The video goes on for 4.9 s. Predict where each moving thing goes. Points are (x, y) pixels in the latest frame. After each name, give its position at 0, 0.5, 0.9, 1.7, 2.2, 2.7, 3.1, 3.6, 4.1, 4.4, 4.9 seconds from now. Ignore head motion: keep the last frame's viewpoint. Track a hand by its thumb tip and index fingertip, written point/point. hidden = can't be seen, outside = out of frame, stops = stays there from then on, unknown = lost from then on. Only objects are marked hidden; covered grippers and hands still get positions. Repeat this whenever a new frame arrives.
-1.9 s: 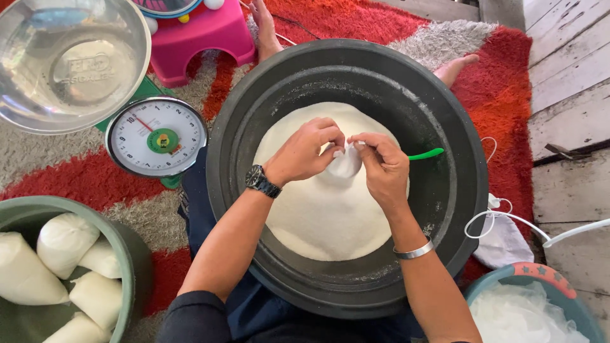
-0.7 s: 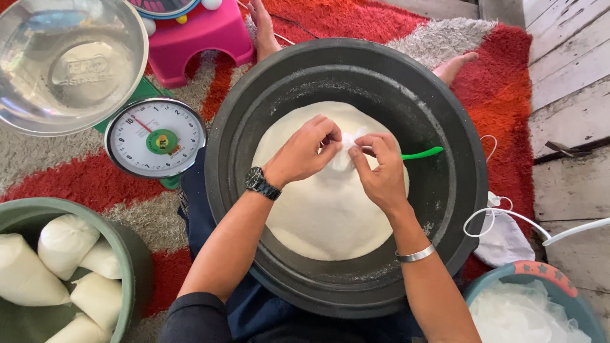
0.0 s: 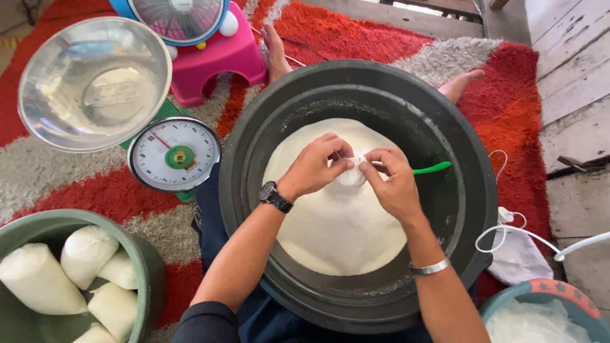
small clear plastic sugar bag: (352, 175) (349, 170) (349, 174) (354, 172) (351, 172) (352, 168) (366, 175) (365, 175) (367, 144) (398, 131) (401, 136)
left hand: (349, 166)/(348, 158) (342, 161)/(342, 157) (347, 165)/(347, 160) (348, 164)/(348, 160) (347, 158)/(351, 152) (343, 151)/(345, 147) (368, 182)/(382, 140) (381, 160)/(376, 161) (363, 121)/(369, 119) (348, 126)/(349, 120) (349, 136)/(354, 129)
right hand: (363, 164)/(366, 160) (367, 162)/(365, 158) (360, 165)/(362, 157) (366, 166)/(367, 155) (362, 166)/(371, 156) (371, 157)/(372, 153) (371, 159)/(371, 154) (396, 145)/(402, 141) (408, 135)/(362, 143) (427, 133)/(431, 122) (424, 131)/(444, 121)

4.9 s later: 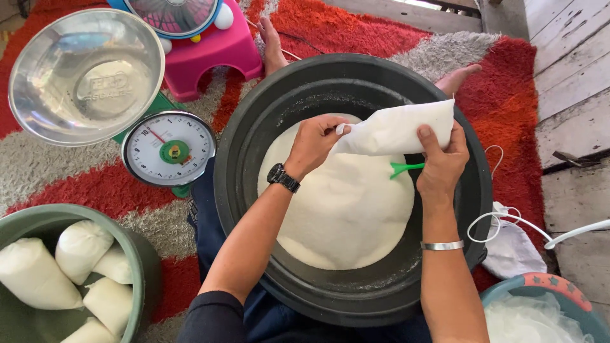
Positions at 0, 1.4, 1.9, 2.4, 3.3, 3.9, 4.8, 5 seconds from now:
small clear plastic sugar bag: (397, 130) (415, 139) (417, 139) (416, 142) (402, 150) (394, 153) (369, 153) (367, 150)
left hand: (345, 131)/(350, 123) (363, 151)/(367, 146) (366, 151)/(370, 147) (363, 149)/(366, 147) (347, 155)/(350, 159) (341, 158)/(343, 164) (333, 172)/(334, 162) (350, 179)/(357, 144)
right hand: (420, 125)/(440, 115) (449, 120)/(458, 118) (451, 121)/(458, 119) (459, 122)/(457, 122) (450, 122)/(450, 131) (441, 123)/(443, 129) (389, 129)/(399, 120) (368, 132)/(380, 116)

